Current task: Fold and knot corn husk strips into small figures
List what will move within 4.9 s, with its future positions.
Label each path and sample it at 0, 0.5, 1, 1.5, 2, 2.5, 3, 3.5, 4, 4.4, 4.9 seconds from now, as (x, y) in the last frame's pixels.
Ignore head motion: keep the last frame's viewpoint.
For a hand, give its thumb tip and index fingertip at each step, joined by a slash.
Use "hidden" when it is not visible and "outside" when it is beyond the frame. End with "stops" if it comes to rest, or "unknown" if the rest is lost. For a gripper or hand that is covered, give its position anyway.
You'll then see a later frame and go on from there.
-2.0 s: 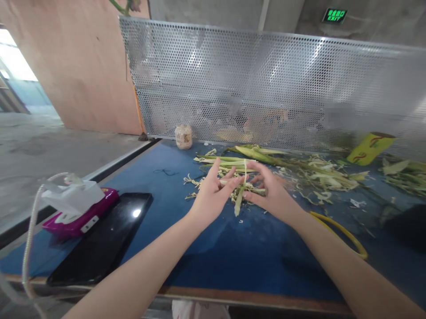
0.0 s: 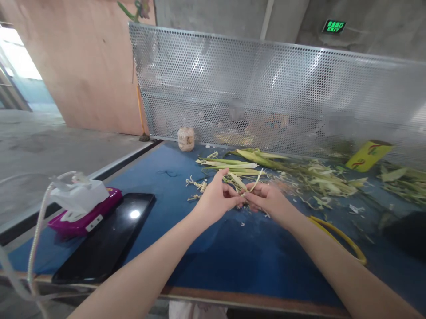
pale green knotted corn husk strip: (244, 192) (243, 196) (243, 190) (250, 193) (245, 190) (252, 189) (248, 194) (250, 194) (247, 196) (252, 189) (257, 187)
left hand: (248, 200)/(231, 171) (245, 209)/(235, 183) (249, 193)/(239, 178) (256, 198)/(247, 181) (250, 194)/(236, 167) (255, 191)/(245, 168) (248, 184)/(233, 162) (251, 188)/(232, 157) (245, 180)/(222, 151) (250, 188)/(238, 166) (254, 190)/(239, 159)
right hand: (242, 194)/(241, 193) (241, 192)/(243, 197) (245, 188)/(239, 190) (254, 181)/(248, 194) (246, 187)/(247, 202) (257, 202)/(264, 219) (256, 199)/(248, 200) (250, 192)/(250, 201) (247, 194)/(245, 200) (247, 192)/(249, 196) (256, 185)/(256, 190)

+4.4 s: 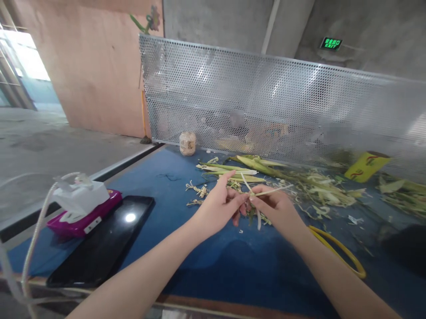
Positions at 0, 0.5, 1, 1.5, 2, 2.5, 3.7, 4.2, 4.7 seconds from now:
pale green knotted corn husk strip: (252, 196) (257, 194) (249, 195) (246, 196) (248, 198) (248, 197) (245, 199) (245, 203) (248, 201)
left hand: (250, 195)/(238, 172) (255, 197)/(240, 166) (244, 196)/(229, 174) (246, 193)/(226, 168) (246, 193)/(226, 175) (244, 192)/(221, 174) (246, 204)/(228, 164) (254, 215)/(226, 185) (249, 196)/(230, 174)
right hand: (247, 198)/(249, 203) (256, 193)/(256, 197) (252, 190)/(250, 198) (247, 198)/(245, 206) (246, 202)/(246, 217) (242, 202)/(250, 218) (244, 200)/(244, 202) (247, 200)/(248, 206) (247, 195)/(249, 207)

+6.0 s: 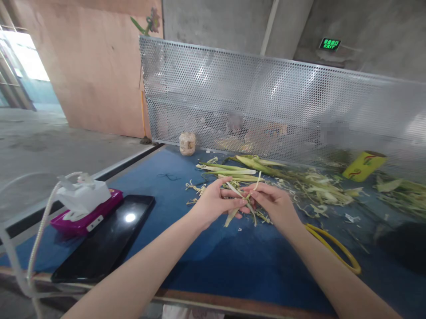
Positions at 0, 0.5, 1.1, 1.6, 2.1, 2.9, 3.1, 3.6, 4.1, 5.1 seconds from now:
pale green knotted corn husk strip: (245, 198) (234, 193) (240, 188) (235, 193) (238, 193) (236, 192) (237, 192) (236, 192) (239, 190) (236, 196)
left hand: (248, 201)/(233, 178) (235, 186)/(221, 174) (241, 189)/(223, 167) (237, 188)/(221, 171) (240, 190)/(225, 176) (240, 192)/(225, 176) (239, 191)/(224, 171) (239, 197)/(227, 171) (243, 195)/(227, 169) (244, 206)/(232, 177)
right hand: (250, 192)/(241, 192) (241, 209)/(232, 210) (246, 192)/(248, 192) (241, 206)/(240, 196) (239, 204)/(240, 193) (243, 201)/(241, 202) (243, 197)/(245, 198) (243, 196)/(247, 198) (243, 194)/(247, 191) (245, 205)/(239, 204)

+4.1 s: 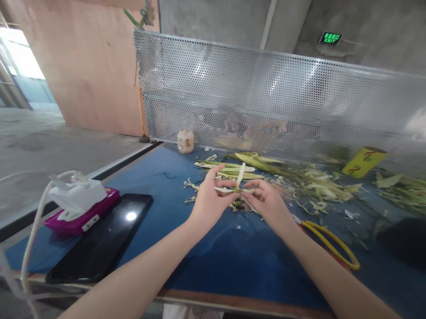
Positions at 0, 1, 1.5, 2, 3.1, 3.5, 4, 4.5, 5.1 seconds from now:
pale green knotted corn husk strip: (238, 188) (235, 194) (237, 193) (239, 189) (240, 192) (237, 191) (238, 193) (244, 199) (245, 200)
left hand: (241, 193)/(226, 167) (243, 204)/(230, 175) (243, 197)/(221, 176) (239, 194)/(226, 173) (244, 193)/(230, 170) (240, 190)/(222, 167) (241, 201)/(222, 169) (248, 208)/(232, 174) (246, 201)/(232, 176)
right hand: (241, 192)/(246, 189) (244, 203)/(238, 202) (245, 198)/(241, 201) (246, 193)/(248, 192) (243, 193)/(246, 191) (242, 195)/(245, 184) (247, 196)/(240, 198) (245, 196)/(245, 187) (250, 190)/(252, 178)

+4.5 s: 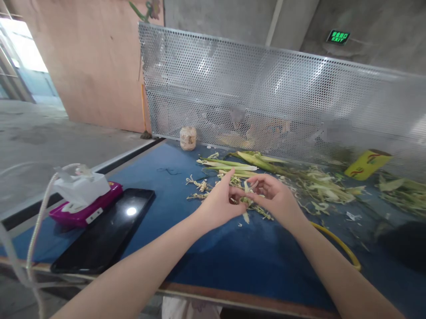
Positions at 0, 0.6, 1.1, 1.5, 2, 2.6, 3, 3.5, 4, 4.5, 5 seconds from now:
pale green knotted corn husk strip: (246, 197) (248, 198) (246, 204) (242, 196) (242, 196) (239, 197) (239, 199) (246, 196) (252, 196) (255, 197) (254, 190)
left hand: (250, 206)/(235, 171) (248, 199)/(235, 174) (243, 199)/(236, 180) (245, 198)/(238, 178) (245, 201)/(240, 182) (243, 195)/(236, 181) (243, 196)/(237, 181) (241, 191)/(235, 178) (244, 192)/(242, 181) (252, 195)/(246, 178) (250, 187)/(243, 164)
right hand: (247, 194)/(248, 185) (254, 188)/(256, 176) (248, 203)/(242, 207) (250, 202)/(250, 193) (248, 203)/(239, 186) (247, 204)/(233, 191) (247, 206)/(231, 191) (245, 206)/(240, 187) (251, 199)/(246, 189) (249, 204)/(255, 180) (259, 197)/(267, 191)

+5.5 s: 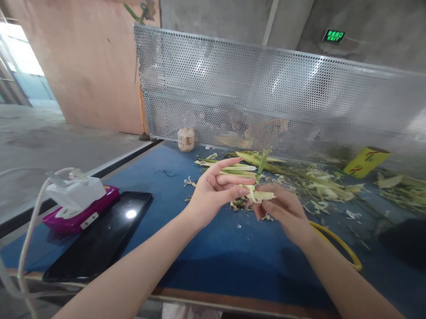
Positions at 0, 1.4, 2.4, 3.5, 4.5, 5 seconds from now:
pale green knotted corn husk strip: (256, 194) (245, 190) (247, 189) (249, 187) (247, 194) (253, 200)
left hand: (248, 190)/(241, 161) (241, 180)/(232, 166) (253, 197)/(241, 173) (247, 191)/(241, 174) (250, 201)/(236, 153) (254, 206)/(235, 153)
right hand: (263, 200)/(252, 205) (256, 193)/(251, 195) (251, 189)/(255, 200) (251, 191)/(253, 201) (252, 192)/(245, 188) (252, 193)/(251, 201)

